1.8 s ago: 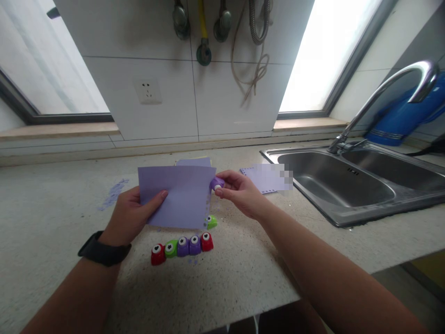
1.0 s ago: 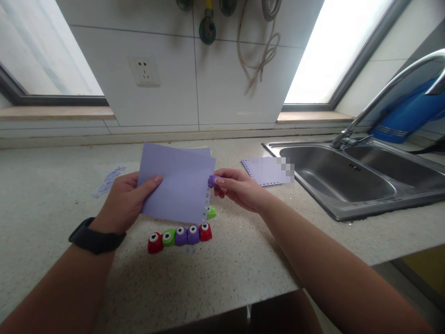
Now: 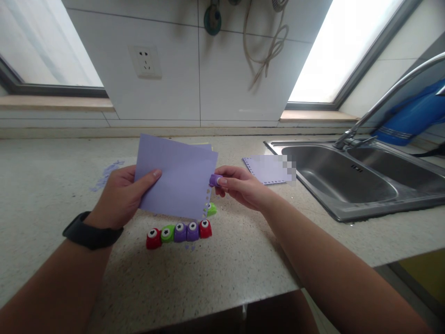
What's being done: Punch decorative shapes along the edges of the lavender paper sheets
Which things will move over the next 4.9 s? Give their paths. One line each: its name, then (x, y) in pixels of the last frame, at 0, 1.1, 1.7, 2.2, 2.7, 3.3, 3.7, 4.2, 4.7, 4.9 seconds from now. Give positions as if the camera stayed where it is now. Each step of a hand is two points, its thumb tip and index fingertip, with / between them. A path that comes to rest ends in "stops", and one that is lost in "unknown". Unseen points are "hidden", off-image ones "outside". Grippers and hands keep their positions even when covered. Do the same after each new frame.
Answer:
purple craft punch: (216, 181) (215, 180) (214, 181) (214, 183) (214, 184) (215, 187) (215, 188) (216, 182) (217, 180) (216, 191)
right hand: (218, 182)/(214, 178) (218, 181)/(214, 178) (217, 183)/(214, 182) (215, 185)/(216, 186) (215, 186)/(216, 187) (213, 188)/(218, 187) (211, 191)/(219, 188) (216, 183)/(218, 183) (216, 180)/(212, 180) (213, 191)/(212, 191)

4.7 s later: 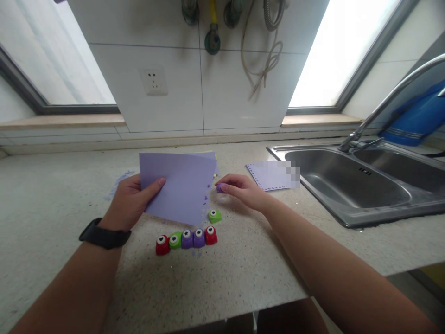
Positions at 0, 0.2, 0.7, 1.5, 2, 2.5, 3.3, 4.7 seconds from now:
lavender paper sheet: (177, 188) (177, 191) (179, 207) (194, 184) (197, 177) (195, 179) (168, 162) (173, 160)
purple craft punch: (220, 187) (220, 198) hidden hidden (218, 206) stops
left hand: (165, 181)/(165, 181) (168, 185)/(165, 179) (169, 198)/(172, 188) (167, 187)/(168, 192) (178, 193)/(173, 201) (179, 195)/(180, 199) (170, 178)/(166, 187) (179, 181)/(175, 196)
right hand: (220, 188)/(216, 188) (217, 198)/(217, 198) (215, 204)/(219, 207) (221, 180)/(221, 183) (222, 177)/(223, 179) (221, 178)/(222, 182) (205, 192)/(205, 191) (216, 176)/(215, 172)

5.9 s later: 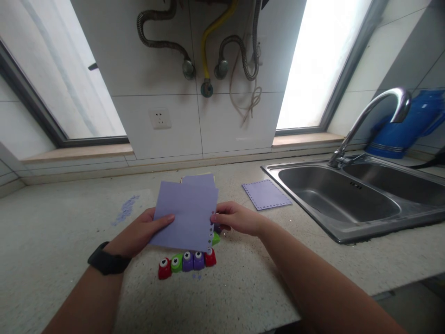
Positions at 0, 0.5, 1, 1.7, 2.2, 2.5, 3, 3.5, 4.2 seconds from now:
lavender paper sheet: (184, 216) (166, 224) (181, 238) (175, 243) (174, 244) (175, 243) (174, 231) (179, 241) (178, 238)
purple craft punch: hidden (218, 194) (205, 193) (199, 198) (198, 200) (199, 201) (203, 201) (204, 203) (202, 207)
left hand: (177, 217)/(180, 214) (160, 222)/(163, 220) (169, 234)/(170, 232) (164, 237)/(168, 233) (163, 240)/(167, 233) (163, 238)/(167, 232) (165, 231)/(165, 230) (170, 233)/(170, 238) (166, 234)/(168, 234)
right hand: (210, 220)/(213, 227) (218, 200)/(215, 191) (213, 212)/(216, 194) (213, 226)/(212, 202) (213, 226)/(211, 204) (213, 227)/(210, 204) (210, 220)/(208, 203) (211, 207)/(209, 210) (209, 211)/(208, 213)

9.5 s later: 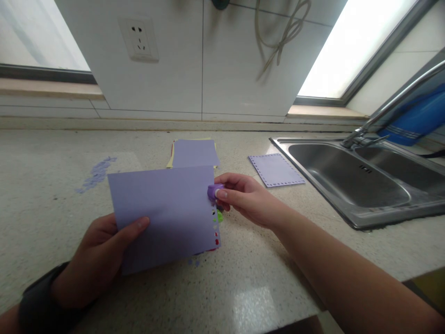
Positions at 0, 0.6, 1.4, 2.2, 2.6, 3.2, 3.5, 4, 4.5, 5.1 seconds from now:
purple craft punch: (216, 192) (217, 191) (215, 191) (214, 193) (215, 195) (216, 197) (218, 199) (219, 202) (218, 197) (226, 176)
left hand: (152, 216)/(153, 211) (152, 215)/(153, 210) (153, 217)/(154, 212) (152, 219)/(154, 214) (152, 219)/(155, 213) (153, 220)/(155, 214) (151, 222)/(154, 216) (153, 221)/(154, 217) (153, 219)/(156, 216) (149, 207)/(155, 204)
right hand: (216, 194)/(212, 189) (217, 192)/(212, 187) (216, 194)/(212, 188) (215, 197)/(212, 191) (216, 200)/(212, 191) (216, 202)/(213, 193) (216, 205)/(216, 197) (215, 210)/(220, 201) (215, 205)/(218, 195) (221, 174)/(220, 174)

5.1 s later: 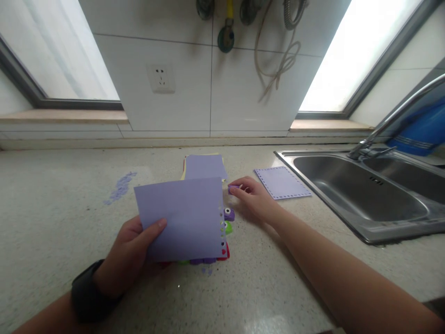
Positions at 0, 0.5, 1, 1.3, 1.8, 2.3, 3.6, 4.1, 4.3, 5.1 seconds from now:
lavender paper sheet: (183, 220) (175, 214) (172, 213) (161, 197) (159, 195) (152, 189) (156, 192) (158, 194) (162, 194) (171, 198)
purple craft punch: (229, 214) (229, 214) (229, 214) (229, 214) (229, 214) (229, 214) (203, 230) (207, 229) stops
purple craft punch: (234, 189) (227, 197) (227, 207) (226, 215) (226, 215) (226, 215) (218, 236) stops
green craft punch: (227, 227) (227, 227) (227, 227) (227, 227) (227, 227) (227, 227) (201, 242) stops
red craft punch: hidden hidden hidden (196, 200) (196, 200) (196, 200) (196, 200) (196, 200) (202, 202) (227, 180)
left hand: (169, 218)/(172, 215) (159, 205)/(161, 197) (155, 202)/(156, 196) (144, 192)/(149, 186) (143, 191)/(147, 184) (138, 188)/(142, 180) (140, 188)/(144, 182) (142, 190)/(146, 183) (143, 190)/(147, 184) (155, 196)/(157, 184)
right hand: (230, 188)/(229, 188) (225, 194)/(224, 196) (216, 204)/(213, 206) (219, 200)/(211, 198) (219, 196)/(216, 195) (221, 194)/(214, 191) (222, 235)/(195, 224) (213, 204)/(196, 192) (208, 210)/(200, 199) (226, 184)/(228, 177)

